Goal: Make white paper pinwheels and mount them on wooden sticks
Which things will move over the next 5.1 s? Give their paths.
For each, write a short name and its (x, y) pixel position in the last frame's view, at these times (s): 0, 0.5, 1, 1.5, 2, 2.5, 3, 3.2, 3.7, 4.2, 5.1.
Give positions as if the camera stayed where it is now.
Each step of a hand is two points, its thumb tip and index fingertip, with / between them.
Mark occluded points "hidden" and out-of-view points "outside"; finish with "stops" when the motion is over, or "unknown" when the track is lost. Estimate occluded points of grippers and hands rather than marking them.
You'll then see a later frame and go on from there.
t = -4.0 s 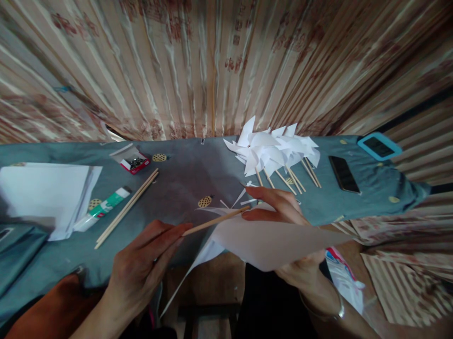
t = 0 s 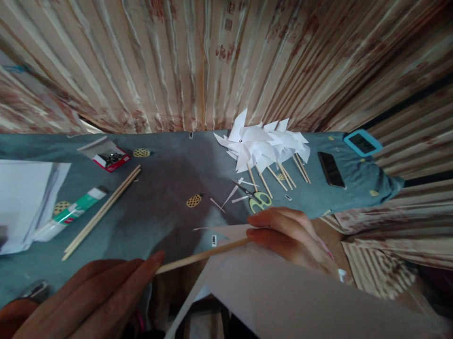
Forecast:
white paper pinwheel on a wooden stick: (251, 275) (250, 271) (220, 223) (217, 197) (211, 183) (205, 173) (212, 169) (214, 169) (216, 154) (230, 138) (229, 147)
right hand: (268, 252)/(249, 237) (270, 253)/(249, 244) (239, 225)/(242, 199) (244, 202)/(259, 166) (249, 187)/(241, 181) (243, 186)/(231, 184) (234, 196)/(229, 193) (239, 195)/(234, 194) (238, 191)/(231, 188) (266, 173)/(262, 166) (243, 178)/(239, 173)

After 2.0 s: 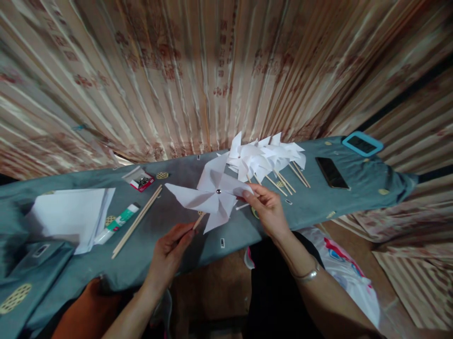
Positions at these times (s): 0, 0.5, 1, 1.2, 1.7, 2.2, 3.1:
white paper pinwheel on a wooden stick: (217, 193) (212, 186) (217, 182) (219, 182) (219, 170) (231, 156) (231, 163)
left hand: (198, 232)/(200, 226) (199, 230)/(199, 223) (214, 230)/(210, 220) (218, 229)/(213, 219) (229, 210)/(222, 206) (247, 185)/(242, 182) (235, 205)/(232, 199)
right hand: (243, 192)/(238, 189) (237, 191)/(231, 192) (231, 200)/(230, 199) (235, 199)/(234, 199) (235, 196)/(232, 196) (258, 181)/(257, 176) (240, 187)/(239, 183)

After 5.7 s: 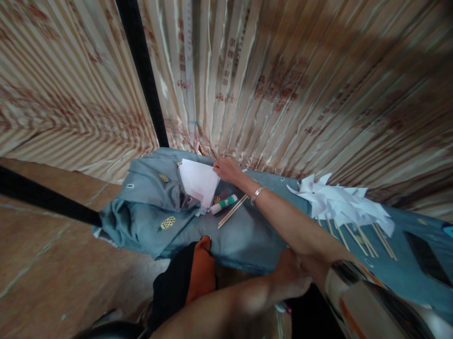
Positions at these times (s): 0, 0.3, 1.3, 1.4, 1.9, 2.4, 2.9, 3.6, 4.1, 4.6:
square sheet of white paper: (199, 179) (216, 170) (290, 232) (287, 243) (276, 258) (279, 239) (282, 246) (280, 238) (276, 237) (276, 237)
right hand: (215, 168)/(214, 170) (241, 164)/(239, 168) (329, 240)/(320, 237) (324, 247)/(314, 242) (298, 276)/(285, 261) (292, 252)/(289, 237) (305, 262)/(295, 258) (303, 251)/(299, 238) (306, 254)/(299, 244) (306, 256)/(301, 248)

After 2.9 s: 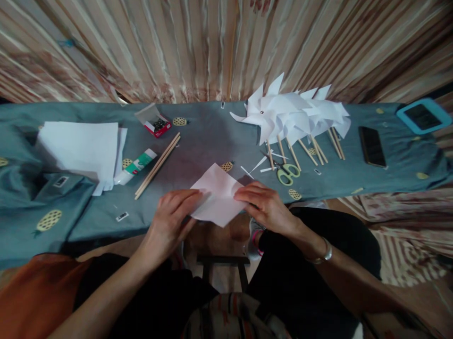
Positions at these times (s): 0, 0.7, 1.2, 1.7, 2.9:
square sheet of white paper: (218, 195) (218, 186) stops
left hand: (197, 213)/(205, 194) (199, 203)/(205, 183) (221, 225)/(222, 196) (224, 224)/(222, 193) (221, 219)/(222, 193)
right hand: (240, 203)/(231, 202) (242, 191)/(240, 178) (243, 193)/(238, 185) (244, 196)/(241, 189) (231, 216)/(222, 203)

